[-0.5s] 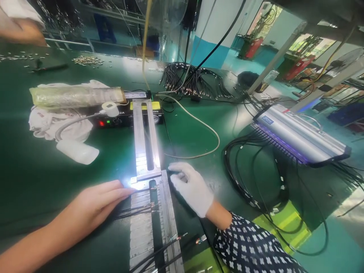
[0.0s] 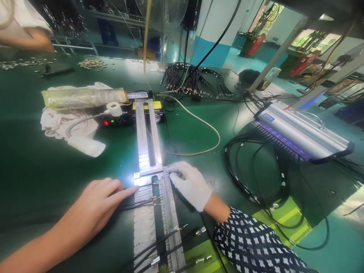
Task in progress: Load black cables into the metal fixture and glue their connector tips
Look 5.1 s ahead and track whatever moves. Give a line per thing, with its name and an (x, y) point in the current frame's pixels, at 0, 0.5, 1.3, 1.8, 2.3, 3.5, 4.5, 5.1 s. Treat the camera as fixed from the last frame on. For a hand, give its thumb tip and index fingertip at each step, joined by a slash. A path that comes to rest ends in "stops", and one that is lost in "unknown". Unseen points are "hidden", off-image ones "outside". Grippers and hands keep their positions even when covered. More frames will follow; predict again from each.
black cable with metal connector: (142, 186) (116, 183) stops
black cable with metal connector: (130, 205) (140, 192) (144, 191) (130, 188) stops
black cable with metal connector: (130, 207) (130, 207) (130, 207) (138, 207) (143, 195) (108, 194) stops
black cable with metal connector: (130, 209) (130, 209) (130, 209) hidden hidden (142, 200) hidden hidden
left hand: (117, 203)/(137, 192) (124, 198)/(138, 195) (122, 205)/(140, 194) (126, 217)/(131, 217) (126, 206)/(140, 199) (112, 209)/(138, 196) (145, 209)/(159, 199) (147, 192)/(156, 187)
right hand: (173, 175)/(165, 174) (172, 176)/(165, 175) (171, 183)/(158, 187) (174, 184)/(158, 186) (173, 182)/(159, 186) (174, 184)/(161, 187) (173, 181)/(163, 175) (161, 179)/(158, 178)

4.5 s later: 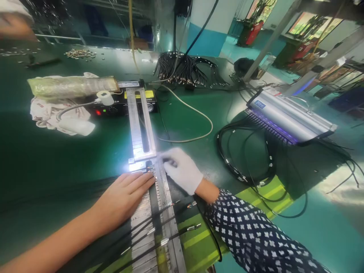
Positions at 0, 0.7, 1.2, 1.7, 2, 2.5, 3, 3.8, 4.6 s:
black cable with white label: (128, 231) (128, 231) (111, 236) (98, 239) (95, 213) (112, 182) (114, 183) (83, 204) (83, 204)
black cable with white label: (130, 237) (130, 237) (115, 240) (105, 242) (105, 242) (105, 242) (105, 242) (109, 196) (112, 193)
black cable with white label: (131, 247) (131, 247) (120, 246) (110, 245) stops
black cable with white label: (139, 257) (139, 257) (122, 257) (110, 257) stops
left hand: (139, 190)/(152, 181) (141, 175)/(150, 172) unknown
right hand: (166, 166)/(156, 161) (155, 164)/(151, 164) (161, 158)/(160, 155) (163, 160)/(160, 158) (166, 163)/(162, 160) (165, 164)/(161, 162) (165, 176)/(152, 177) (168, 168)/(157, 169) (163, 179)/(153, 181)

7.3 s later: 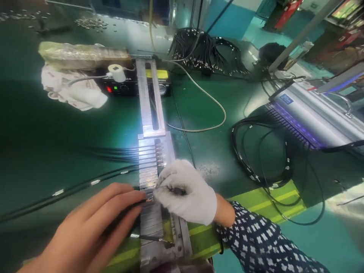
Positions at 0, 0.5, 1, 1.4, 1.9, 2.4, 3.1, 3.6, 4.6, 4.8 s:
black cable with white label: (122, 213) (117, 221) (119, 222) (120, 226) (120, 224) (115, 224) (115, 226) (114, 222) (117, 226) (118, 226)
left hand: (130, 208)/(141, 200) (131, 215)/(144, 211) (126, 221)/(142, 215) (140, 220)/(140, 220) (142, 215)/(138, 230) (144, 214)/(139, 232) (143, 217)/(140, 233) (140, 212)/(139, 225) (131, 226)/(140, 217) (134, 222)/(143, 216)
right hand: (151, 188)/(176, 201) (145, 201)/(161, 212) (145, 205)/(156, 216) (142, 209)/(159, 217) (140, 216)/(165, 221) (139, 214)/(158, 223) (140, 215)/(162, 225) (139, 214)/(159, 224) (142, 207)/(155, 214) (145, 204)/(161, 211)

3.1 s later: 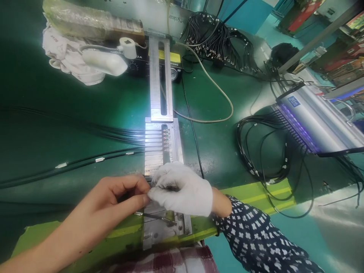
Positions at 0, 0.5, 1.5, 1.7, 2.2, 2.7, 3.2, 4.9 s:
black cable with white label: (125, 197) (123, 194) (124, 196) (124, 196) (120, 195) (121, 199) (120, 197) (126, 163)
left hand: (151, 194)/(146, 209) (148, 189)/(144, 202) (139, 200)/(148, 193) (141, 198)/(150, 192) (143, 197)/(148, 185) (149, 196)/(146, 202) (148, 198)/(144, 190) (132, 163)/(153, 152)
right hand: (147, 192)/(168, 203) (146, 191)/(165, 202) (151, 183)/(163, 191) (153, 181)/(168, 189) (154, 181)/(167, 190) (147, 190)/(172, 199) (148, 187)/(171, 195) (183, 143)/(183, 150)

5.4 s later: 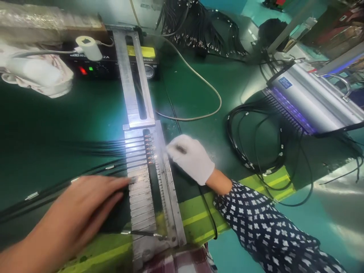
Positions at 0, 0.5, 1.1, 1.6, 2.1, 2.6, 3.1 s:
black cable with white label: (100, 178) (89, 182) (73, 188) stops
black cable with white label: (126, 232) (126, 232) (126, 232) (105, 208) (90, 199) (97, 184) hidden
right hand: (167, 148)/(168, 153) (166, 148)/(167, 151) (167, 146)/(169, 152) (141, 206)/(167, 199) (161, 170)/(159, 169) (161, 162)/(161, 167) (160, 154)/(162, 164)

